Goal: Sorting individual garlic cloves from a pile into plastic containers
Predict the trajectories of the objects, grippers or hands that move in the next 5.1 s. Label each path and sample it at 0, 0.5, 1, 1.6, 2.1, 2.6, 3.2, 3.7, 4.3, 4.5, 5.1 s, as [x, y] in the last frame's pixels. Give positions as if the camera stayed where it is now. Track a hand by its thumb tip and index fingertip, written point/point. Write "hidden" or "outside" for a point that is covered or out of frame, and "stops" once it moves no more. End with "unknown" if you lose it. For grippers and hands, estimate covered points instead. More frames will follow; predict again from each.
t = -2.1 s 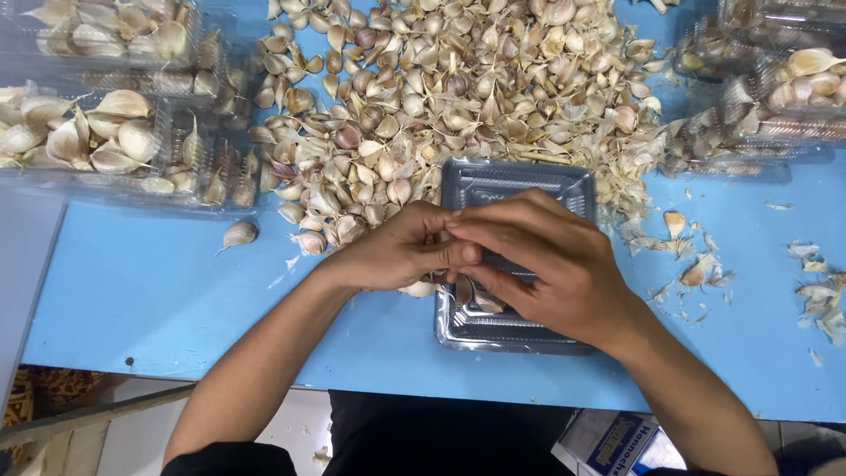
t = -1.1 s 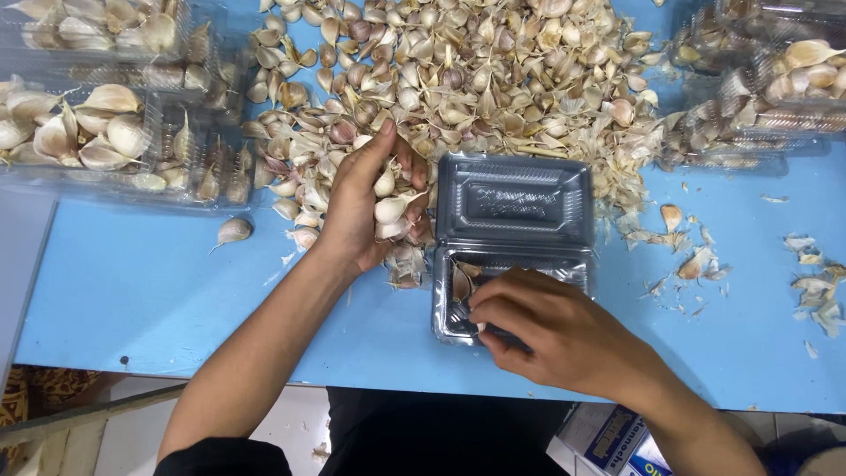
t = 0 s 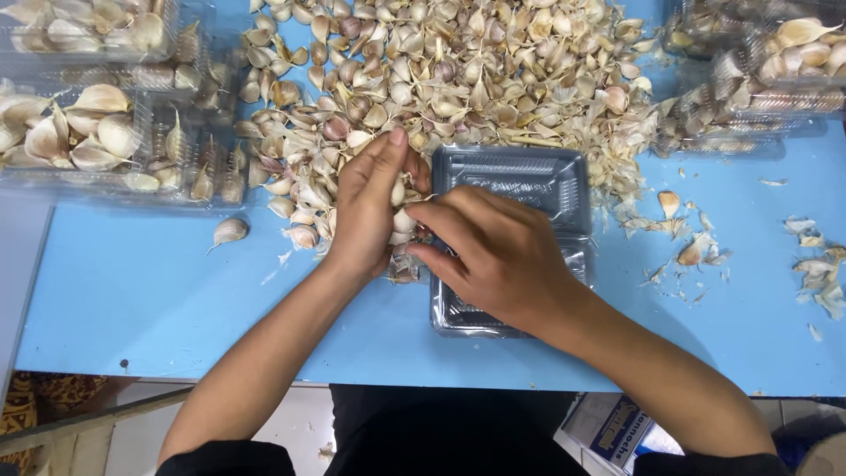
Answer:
long-tipped cream garlic clove: [404, 219] [412, 232] [502, 234] [487, 261] [468, 277] stops
small ivory garlic clove: [398, 192] [403, 195] [406, 198] [397, 185] [392, 184] [392, 189] [406, 198] [495, 254] [480, 262] stops
pinkish wedge-shaped garlic clove: hidden hidden hidden hidden hidden hidden hidden [408, 175] [427, 164] [445, 184] [483, 206]
plump papery garlic clove: hidden hidden hidden [399, 224] [397, 225] [398, 231] [403, 237] [399, 228] [407, 240] [412, 249] [414, 248]
left hand: [400, 133]/[416, 176] [410, 136]/[421, 180] [423, 145]/[428, 185] [411, 133]/[418, 180] [400, 125]/[411, 179] [382, 121]/[413, 183] [387, 131]/[424, 185] [408, 161]/[416, 150] [440, 167]/[439, 159] [457, 188]/[463, 185] [454, 179]/[471, 178]
right hand: [409, 238]/[416, 217] [418, 235]/[427, 223] [512, 245]/[511, 222] [510, 271]/[501, 266] [506, 289]/[506, 278] [458, 244]/[456, 218] [406, 204]/[421, 185] [506, 258]/[507, 256] [511, 265]/[485, 258] [500, 242]/[502, 211] [501, 226]/[506, 229]

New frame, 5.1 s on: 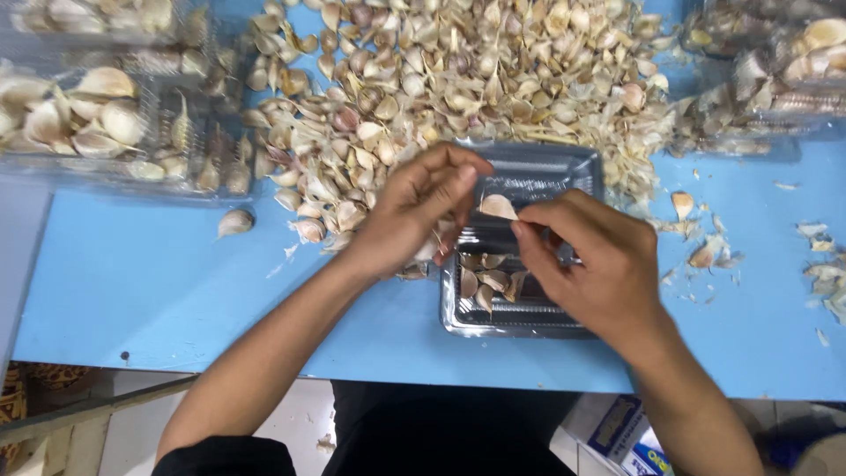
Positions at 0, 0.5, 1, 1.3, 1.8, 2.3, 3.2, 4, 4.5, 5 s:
pinkish wedge-shaped garlic clove: [498, 208] [505, 270] [502, 273] [499, 276] stops
rounded pinkish garlic clove: hidden [430, 208] [462, 203] [471, 208] [489, 265] stops
plump papery garlic clove: [426, 249] [415, 237] [427, 258] [432, 264] [429, 259] [421, 254] [462, 214] [500, 191] [503, 194] [524, 196]
left hand: [470, 180]/[486, 178] [437, 171]/[461, 161] [458, 163]/[497, 162] [465, 174]/[502, 163] [463, 170]/[502, 179] [426, 142]/[482, 180] [439, 153]/[463, 187] [486, 206]/[476, 191] [483, 209]/[473, 207] [465, 187]/[454, 200]
right hand: [516, 228]/[521, 231] [533, 277]/[533, 276] [481, 229]/[478, 185] [470, 224]/[476, 189] [513, 254]/[513, 246] [464, 260]/[464, 237] [468, 228]/[465, 197] [503, 206]/[506, 176] [504, 211]/[501, 179] [524, 209]/[530, 179]

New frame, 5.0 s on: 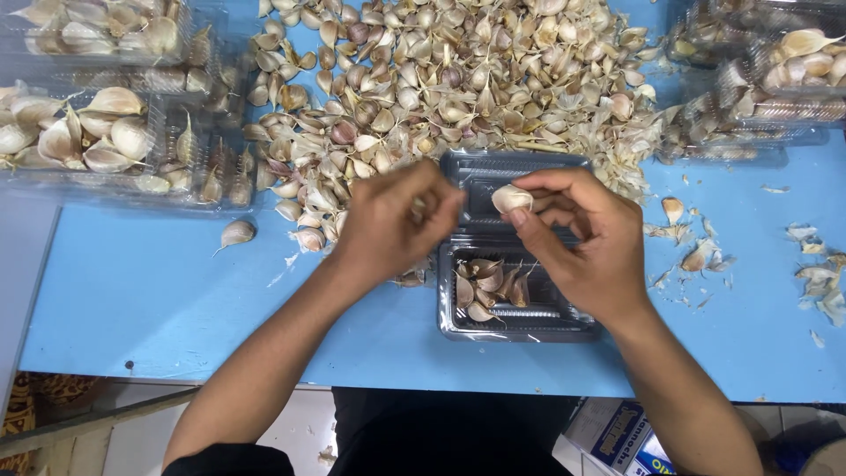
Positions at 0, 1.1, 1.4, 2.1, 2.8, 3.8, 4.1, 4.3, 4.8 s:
plump papery garlic clove: [512, 200] [537, 278] [529, 277] [530, 290] hidden [535, 293] stops
small pink garlic clove: hidden hidden hidden hidden hidden [444, 187] [439, 175] [427, 160] [428, 164]
left hand: [456, 193]/[446, 205] [432, 158]/[407, 191] [434, 159]/[414, 190] [436, 164]/[432, 190] [385, 137]/[446, 165] [454, 185]/[459, 189] [443, 176]/[455, 177] [430, 162]/[446, 154] [439, 171]/[449, 160]
right hand: [513, 213]/[518, 184] [544, 285]/[538, 273] [541, 284]/[535, 274] [527, 268]/[524, 259] [405, 227]/[402, 210] [465, 189]/[456, 194] [487, 184]/[482, 190] [524, 170]/[514, 170] [627, 185]/[615, 142]

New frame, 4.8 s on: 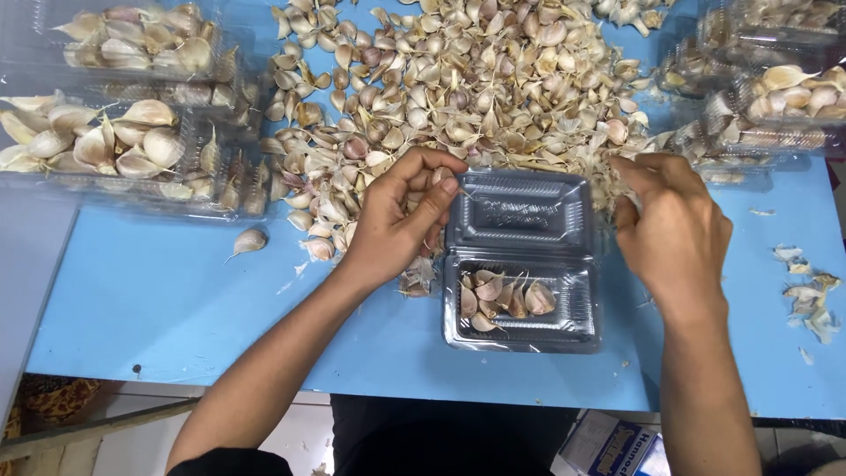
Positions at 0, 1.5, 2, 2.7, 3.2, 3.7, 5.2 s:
small pink garlic clove: [443, 177] [494, 219] [501, 224] [501, 226] [502, 226] [503, 223] [561, 275]
left hand: [453, 184]/[462, 173] [488, 228]/[490, 206] [493, 237]/[497, 213] [494, 240]/[497, 216] [495, 240]/[498, 216] [495, 236]/[499, 215] [435, 182]/[446, 168]
right hand: [626, 203]/[614, 163] [504, 231]/[499, 211] [512, 231]/[520, 220] [515, 235]/[520, 225] [518, 230]/[517, 222] [519, 231]/[516, 219] [571, 280]/[563, 264]

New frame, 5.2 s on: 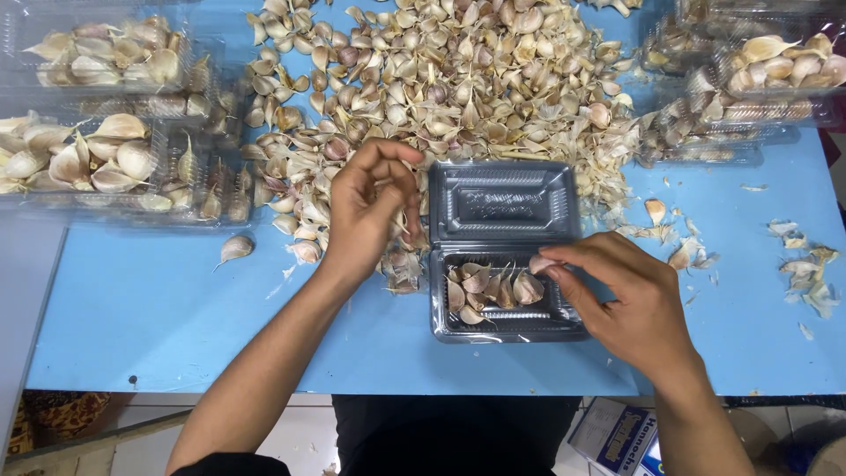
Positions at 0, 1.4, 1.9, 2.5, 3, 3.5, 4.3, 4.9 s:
small pink garlic clove: [541, 264] [501, 268] stops
large pale pink garlic clove: hidden [408, 226] [444, 229] [511, 236] [547, 269] [532, 270] [521, 273] [521, 273]
slender yellowish garlic clove: hidden [412, 208] [443, 200] [443, 189] [506, 277] [510, 319] [504, 315] [504, 315]
left hand: [410, 179]/[419, 164] [411, 209]/[439, 174] [436, 223]/[455, 175] [445, 193]/[466, 174] [501, 296]/[505, 268] [512, 317]/[506, 309] [505, 291]/[503, 275] [500, 289]/[500, 273]
right hand: [551, 269]/[542, 253] [495, 260]/[483, 250] [448, 253]/[448, 218] [524, 242]/[504, 221] [552, 281]/[548, 256] [550, 282]/[540, 275] [543, 209]/[534, 199] [502, 126]/[483, 105]

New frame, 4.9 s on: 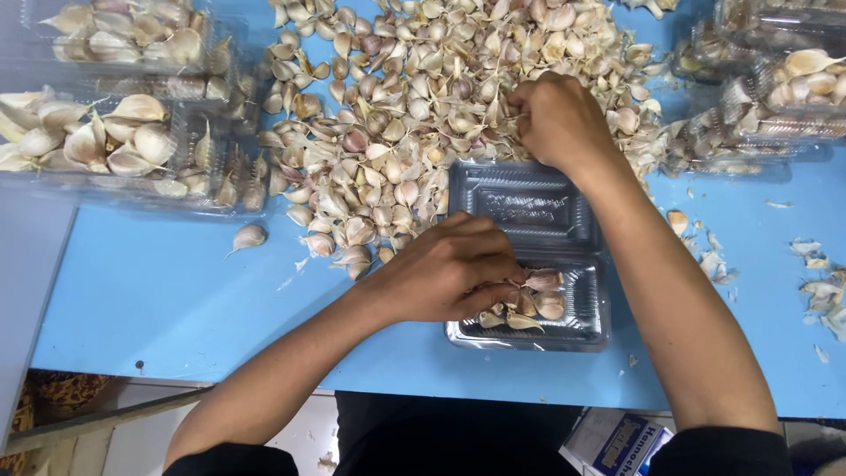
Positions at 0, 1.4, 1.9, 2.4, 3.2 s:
white garlic clove with loose skin: hidden [468, 124] [473, 99] [478, 184] [467, 180]
left hand: [523, 297]/[522, 279] [519, 280]/[524, 269] [511, 256]/[518, 241] [479, 194]/[481, 168] [463, 187]/[457, 168]
right hand: [527, 126]/[509, 103] [450, 140]/[457, 118] [473, 112]/[476, 105] [488, 191]/[484, 181] [501, 175]/[493, 151]

